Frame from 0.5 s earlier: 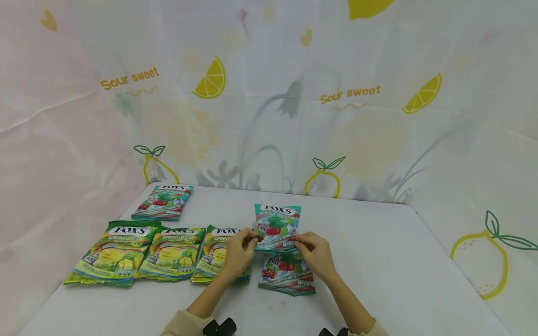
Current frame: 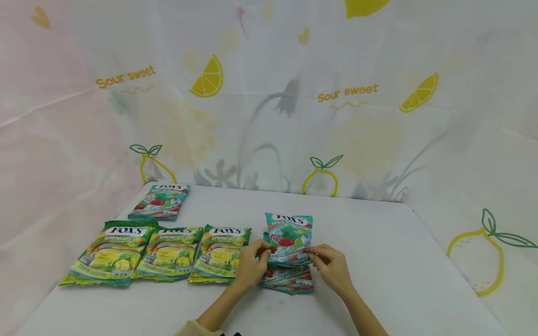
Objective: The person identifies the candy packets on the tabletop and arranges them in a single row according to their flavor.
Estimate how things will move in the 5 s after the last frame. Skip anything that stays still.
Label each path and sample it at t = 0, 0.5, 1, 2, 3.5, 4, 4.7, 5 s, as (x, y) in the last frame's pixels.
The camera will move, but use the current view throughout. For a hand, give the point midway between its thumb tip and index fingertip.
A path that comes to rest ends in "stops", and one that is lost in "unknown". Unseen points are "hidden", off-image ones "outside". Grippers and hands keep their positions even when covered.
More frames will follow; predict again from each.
teal Fox's mint candy packet: (289, 238) (305, 247) (315, 253) (331, 262) (336, 265) stops
left hand: (267, 252) (283, 260) (292, 265) (310, 271) (316, 274) (317, 278) (314, 282) (315, 285)
right hand: (304, 254) (320, 266) (330, 273) (348, 281) (356, 289) (359, 293) (355, 293) (355, 295)

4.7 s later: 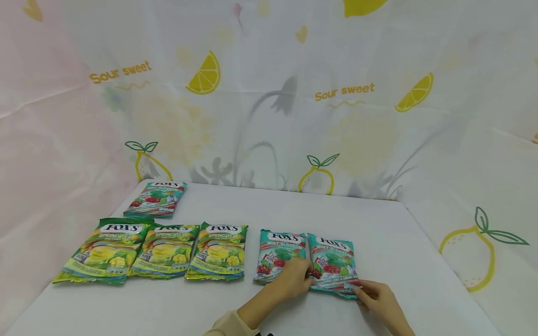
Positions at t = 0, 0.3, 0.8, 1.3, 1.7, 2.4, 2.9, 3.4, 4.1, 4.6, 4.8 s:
left hand: (310, 279) (311, 282) (310, 279) (304, 278) (289, 272) (263, 263) (244, 254) (226, 250) (202, 243) (186, 234) (180, 230)
right hand: (350, 289) (350, 292) (355, 285) (332, 283) (306, 283) (277, 275) (260, 260) (243, 250) (223, 243) (209, 238) (204, 233)

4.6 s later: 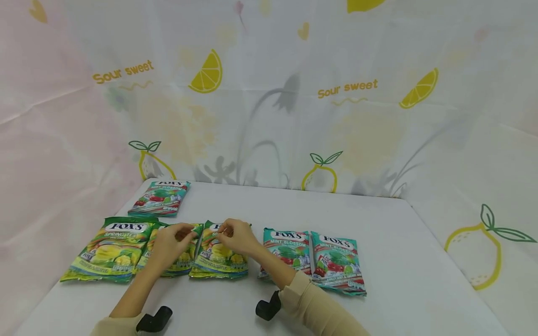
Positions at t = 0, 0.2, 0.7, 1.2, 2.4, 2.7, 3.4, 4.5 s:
teal Fox's mint candy packet: (160, 198) (160, 198) (160, 198) (160, 198) (162, 197) (162, 197) (165, 197) (172, 201)
left hand: (190, 232) (184, 229) (168, 219) (146, 210) (129, 204) (130, 206) (136, 208) (146, 201)
right hand: (212, 236) (208, 232) (198, 222) (191, 215) (179, 211) (173, 211) (175, 209) (182, 205)

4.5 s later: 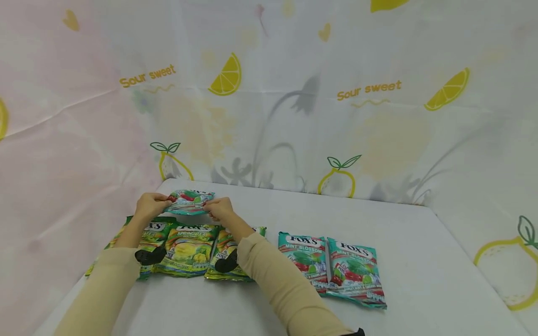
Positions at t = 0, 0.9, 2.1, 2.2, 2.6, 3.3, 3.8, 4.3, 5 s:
teal Fox's mint candy packet: (189, 202) (187, 203) (207, 218) (209, 219) (224, 225) (254, 239) (271, 248) (289, 257) (316, 267)
left hand: (164, 201) (161, 204) (180, 224) (184, 225) (199, 232) (230, 247) (247, 259) (265, 268) (291, 277)
right hand: (198, 206) (199, 206) (223, 223) (227, 225) (242, 233) (272, 249) (290, 260) (308, 270) (336, 283)

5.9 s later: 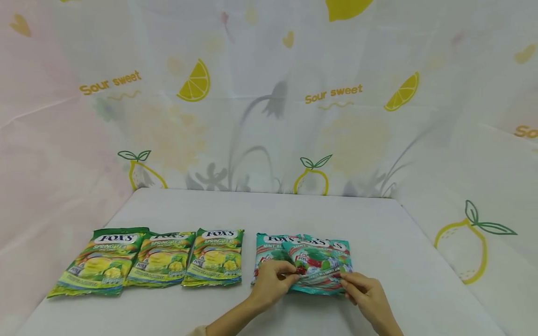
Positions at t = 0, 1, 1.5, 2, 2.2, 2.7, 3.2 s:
teal Fox's mint candy packet: (317, 266) (348, 265) (361, 264) (370, 266) (373, 267) (378, 268) (378, 268)
left hand: (297, 276) (332, 273) (342, 271) (352, 272) (355, 272) (360, 277) (360, 277)
right hand: (336, 280) (370, 280) (385, 280) (390, 284) (391, 283) (405, 284) (407, 286)

